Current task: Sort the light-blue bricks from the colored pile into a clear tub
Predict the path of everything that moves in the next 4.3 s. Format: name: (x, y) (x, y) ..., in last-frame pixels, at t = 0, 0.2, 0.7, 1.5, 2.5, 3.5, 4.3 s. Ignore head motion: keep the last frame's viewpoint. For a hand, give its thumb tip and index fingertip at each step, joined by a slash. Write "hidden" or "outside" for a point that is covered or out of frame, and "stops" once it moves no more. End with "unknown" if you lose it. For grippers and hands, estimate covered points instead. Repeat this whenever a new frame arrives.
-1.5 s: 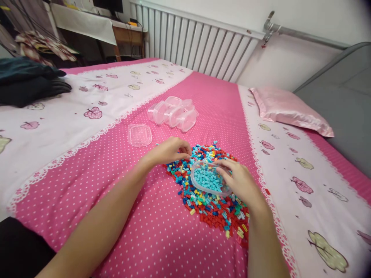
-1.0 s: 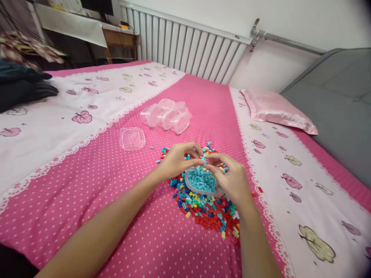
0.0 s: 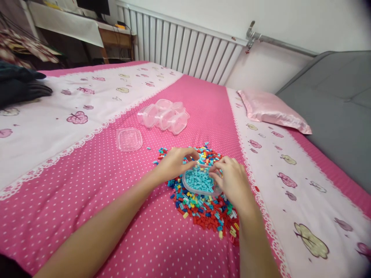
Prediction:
left hand: (195, 163)/(199, 161) (196, 164)/(199, 163) (196, 163)/(199, 163) (195, 162)/(199, 162) (159, 172)/(162, 171) (165, 160)/(173, 163) (198, 166)/(200, 167)
right hand: (212, 174)/(211, 173) (210, 175)/(210, 174) (213, 174)/(209, 175) (214, 172)/(213, 174) (210, 170)/(207, 165) (213, 169)/(209, 166) (201, 166)/(197, 164)

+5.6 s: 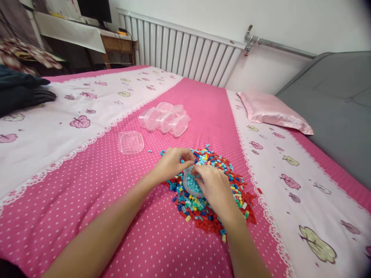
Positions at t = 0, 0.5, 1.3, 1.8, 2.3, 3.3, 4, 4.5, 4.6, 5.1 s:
left hand: (192, 163)/(194, 164) (191, 163)/(194, 164) (191, 162)/(193, 164) (171, 177)/(174, 177) (170, 180)/(173, 180) (168, 177)/(173, 178) (170, 177)/(174, 181) (174, 165)/(177, 166) (178, 162)/(181, 163) (196, 168)/(197, 168)
right hand: (199, 177)/(192, 177) (196, 175)/(190, 176) (198, 177)/(192, 178) (197, 177)/(192, 180) (203, 172)/(197, 174) (204, 172)/(197, 174) (203, 173)/(197, 174) (204, 172)/(198, 173) (202, 171)/(196, 169) (201, 169)/(199, 168)

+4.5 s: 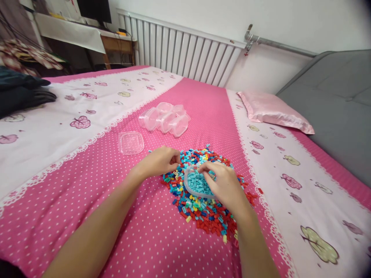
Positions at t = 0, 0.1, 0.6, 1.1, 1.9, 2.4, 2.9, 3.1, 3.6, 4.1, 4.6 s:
left hand: (175, 165)/(178, 166) (179, 162)/(181, 162) (196, 168)/(197, 168) (190, 162)/(189, 164) (192, 163)/(189, 167) (191, 163)/(189, 167) (187, 160)/(186, 164) (175, 161)/(178, 162) (178, 173)/(181, 174) (185, 177)/(182, 175) (186, 165)/(184, 165)
right hand: (205, 172)/(198, 173) (203, 171)/(196, 169) (201, 169)/(199, 168) (202, 176)/(202, 176) (201, 176)/(201, 179) (202, 175)/(200, 179) (213, 168)/(209, 165) (211, 170)/(206, 166) (217, 170)/(209, 169) (215, 170)/(208, 168) (214, 171)/(207, 166)

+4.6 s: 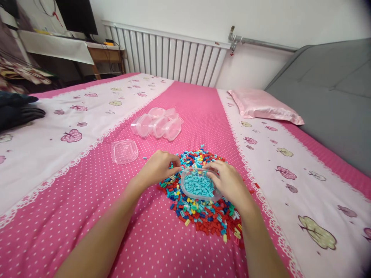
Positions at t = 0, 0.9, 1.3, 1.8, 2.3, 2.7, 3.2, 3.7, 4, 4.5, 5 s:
left hand: (181, 169)/(179, 169) (200, 172)/(198, 171) (196, 170)/(194, 171) (195, 172)/(195, 172) (194, 170)/(192, 171) (175, 167)/(177, 168) (172, 172)/(174, 175) (171, 178)/(174, 179) (169, 179)/(175, 179) (174, 180)/(175, 180) (170, 176)/(175, 174)
right hand: (209, 172)/(202, 168) (202, 172)/(200, 171) (207, 179)/(205, 178) (204, 180)/(203, 178) (205, 178)/(204, 180) (207, 177)/(206, 177) stops

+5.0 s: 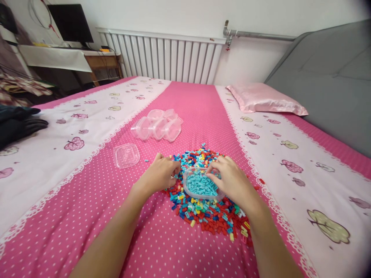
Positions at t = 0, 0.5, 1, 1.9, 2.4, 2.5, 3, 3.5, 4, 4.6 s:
left hand: (172, 177)/(177, 175) (178, 173)/(182, 170) (200, 169)/(201, 170) (200, 176)/(202, 176) (199, 177)/(201, 176) (199, 176)/(201, 176) (198, 176)/(200, 176) (198, 175)/(200, 175) (196, 171)/(199, 172) (197, 172)/(199, 172)
right hand: (208, 173)/(208, 175) (194, 173)/(190, 171) (202, 169)/(201, 169) (208, 182)/(208, 184) (205, 184)/(206, 188) (205, 180)/(205, 186) (208, 181)/(207, 184) (207, 184)/(208, 184) (203, 183)/(203, 183) (206, 179)/(205, 182)

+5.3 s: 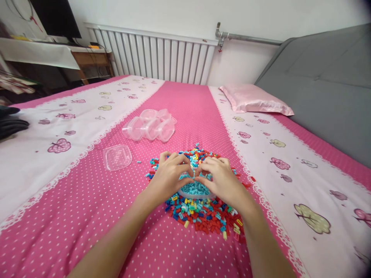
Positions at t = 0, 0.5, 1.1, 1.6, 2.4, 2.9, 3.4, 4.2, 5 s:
left hand: (196, 180)/(192, 176) (195, 177)/(193, 176) (196, 181)/(191, 179) (198, 182)/(189, 183) (174, 160)/(168, 169) (175, 191)/(176, 196) (177, 199)/(178, 198) (173, 195)/(176, 199) (172, 193)/(176, 192)
right hand: (195, 177)/(196, 177) (196, 177)/(196, 177) (211, 188)/(212, 192) (212, 187)/(213, 188) (205, 179)/(202, 170) (202, 204)/(195, 169) stops

